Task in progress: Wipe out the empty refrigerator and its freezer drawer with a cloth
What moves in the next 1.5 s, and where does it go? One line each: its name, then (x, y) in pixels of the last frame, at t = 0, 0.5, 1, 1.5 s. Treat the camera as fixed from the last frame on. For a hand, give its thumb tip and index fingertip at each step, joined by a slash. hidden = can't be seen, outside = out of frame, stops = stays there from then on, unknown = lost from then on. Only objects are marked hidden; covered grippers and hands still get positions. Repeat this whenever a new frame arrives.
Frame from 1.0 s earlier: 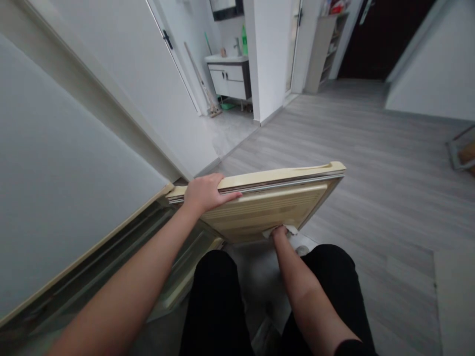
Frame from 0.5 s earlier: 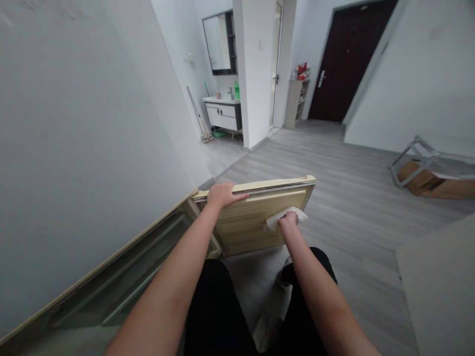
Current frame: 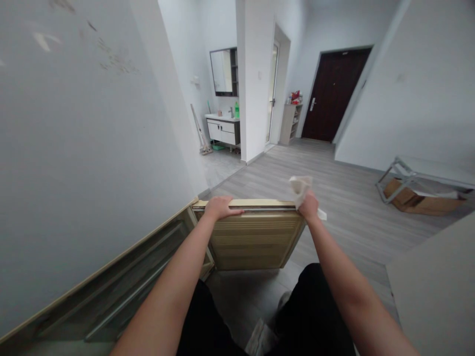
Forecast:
white cloth: (287, 217) (297, 202) stops

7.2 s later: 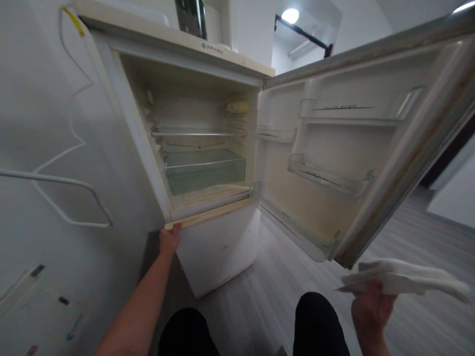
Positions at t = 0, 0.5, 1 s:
white cloth: (397, 278) (376, 239) (350, 271)
right hand: (375, 279)/(379, 270) (346, 241)/(354, 230) (337, 272)/(337, 267)

